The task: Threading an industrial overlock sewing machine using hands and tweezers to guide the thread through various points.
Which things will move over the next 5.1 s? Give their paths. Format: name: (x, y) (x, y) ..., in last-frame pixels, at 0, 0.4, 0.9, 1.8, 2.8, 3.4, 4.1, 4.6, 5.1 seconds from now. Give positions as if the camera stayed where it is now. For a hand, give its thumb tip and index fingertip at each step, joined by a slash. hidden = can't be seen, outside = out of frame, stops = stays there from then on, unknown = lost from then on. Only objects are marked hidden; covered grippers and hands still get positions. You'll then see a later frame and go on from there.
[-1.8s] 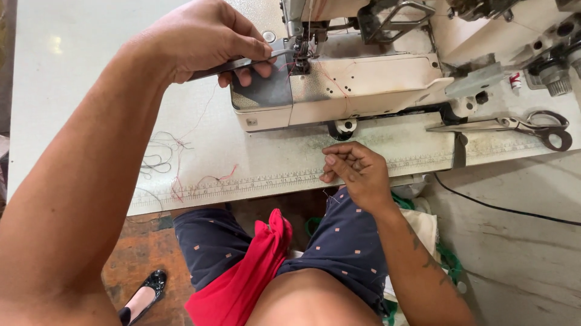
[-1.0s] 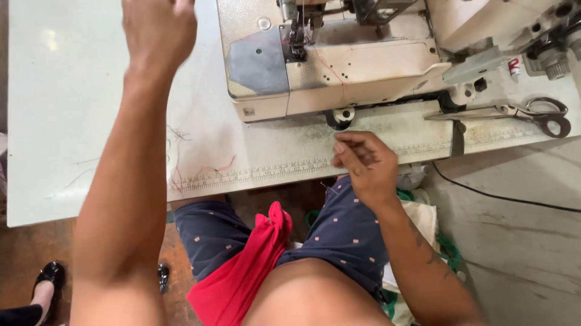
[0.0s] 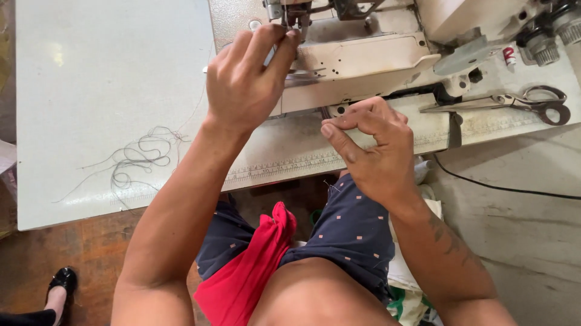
curved metal tweezers: (247, 72) (271, 111) (298, 154) (405, 143) (345, 165) (361, 134) (348, 72) (345, 66) (347, 67)
red sewing thread: (343, 62) (343, 62) (343, 62) (343, 62) (343, 62) (343, 62) (310, 52) (289, 45) (290, 46)
left hand: (289, 31)/(290, 37) (294, 64)/(296, 73) (305, 124)/(315, 106) (304, 165)/(275, 130) (310, 166)/(274, 126) (325, 146)/(282, 100) (293, 89)/(279, 62) (292, 94)/(272, 66) (293, 92)/(272, 66)
right hand: (324, 128)/(330, 130) (360, 105)/(370, 102) (399, 80)/(418, 57) (416, 143)/(395, 127) (333, 167)/(332, 157) (333, 130)/(334, 131) (310, 53)/(316, 56) (307, 53)/(321, 70) (307, 53)/(318, 67)

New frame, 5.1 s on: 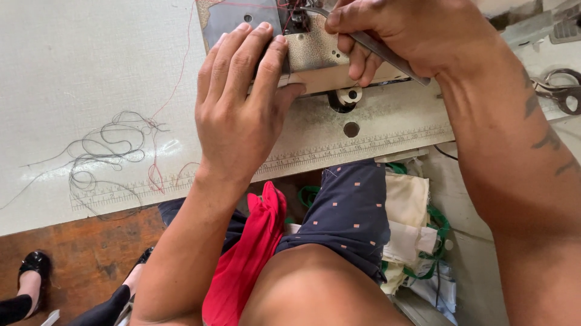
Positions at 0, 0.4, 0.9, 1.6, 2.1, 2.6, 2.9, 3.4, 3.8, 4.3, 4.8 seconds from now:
curved metal tweezers: (374, 44) (374, 45) (373, 43) (372, 44) (361, 48) (363, 51) (363, 51) (363, 51) (363, 53) (362, 51) (369, 54)
left hand: (310, 81)/(282, 42) (310, 81)/(282, 42) (281, 62)/(309, 43) (309, 83)/(283, 54) (310, 79)/(277, 58) (306, 76)/(276, 56) (307, 76)/(276, 55) (307, 75)/(277, 55) (306, 79)/(276, 56) (306, 78)/(277, 56) (302, 78)/(275, 42)
right hand: (323, 23)/(337, 42) (324, 23)/(336, 43) (325, 22)/(335, 42) (323, 21)/(337, 44) (321, 22)/(330, 29) (322, 22)/(335, 27) (324, 20)/(336, 21) (323, 22)/(337, 20) (321, 21)/(334, 27) (320, 20)/(336, 19) (329, 25)/(337, 32)

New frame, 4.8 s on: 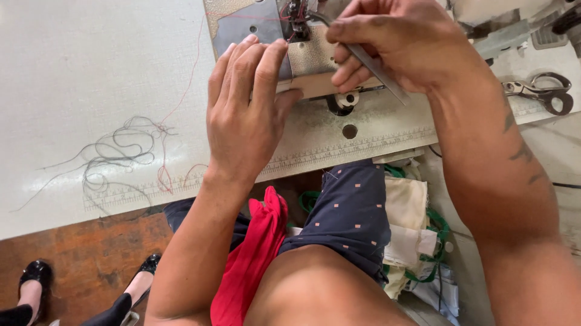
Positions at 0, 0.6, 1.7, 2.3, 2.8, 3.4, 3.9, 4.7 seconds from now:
curved metal tweezers: (365, 58) (228, 43) (240, 20) (305, 95) (357, 154) (550, 211) (433, 136) (384, 104)
red sewing thread: (294, 22) (288, 13) (294, 10) (270, 8) (251, 0) stops
left hand: (304, 81)/(280, 48) (235, 67)/(237, 23) (257, 11)/(262, 24) outside (349, 147)/(362, 132) (327, 109)/(335, 103) (354, 103)/(355, 91) (348, 99)/(347, 82)
right hand: (328, 32)/(335, 39) (337, 136)/(331, 111) (345, 123)/(339, 114) (346, 122)/(339, 115) (338, 180)/(337, 137) (539, 212)/(535, 215) (421, 135)/(427, 110) (372, 104)/(371, 89)

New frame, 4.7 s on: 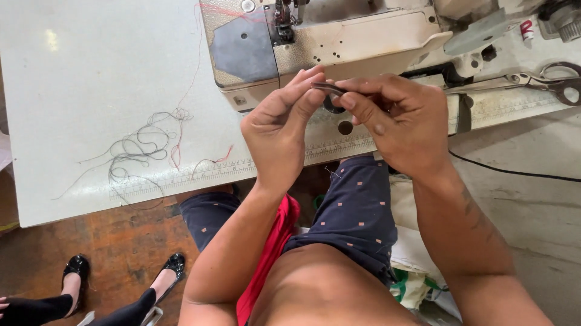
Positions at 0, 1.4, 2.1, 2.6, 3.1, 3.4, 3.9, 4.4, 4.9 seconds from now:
curved metal tweezers: (356, 97) (352, 47) (344, 45) (349, 55) (230, 46) (209, 38) (217, 35) (217, 37) hidden
left hand: (319, 94)/(318, 79) (302, 76)/(271, 50) (302, 77)/(270, 50) (323, 125)/(268, 62) (235, 55)/(247, 36) (233, 22)/(238, 19) (242, 30)/(247, 29) (243, 30)/(249, 27) outside
right hand: (344, 97)/(343, 84) (312, 31)/(317, 40) (310, 28)/(316, 39) (327, 60)/(346, 54) (321, 128)/(316, 120) (325, 127)/(321, 121) (328, 125)/(322, 121) (330, 124)/(323, 120) (334, 124)/(327, 120)

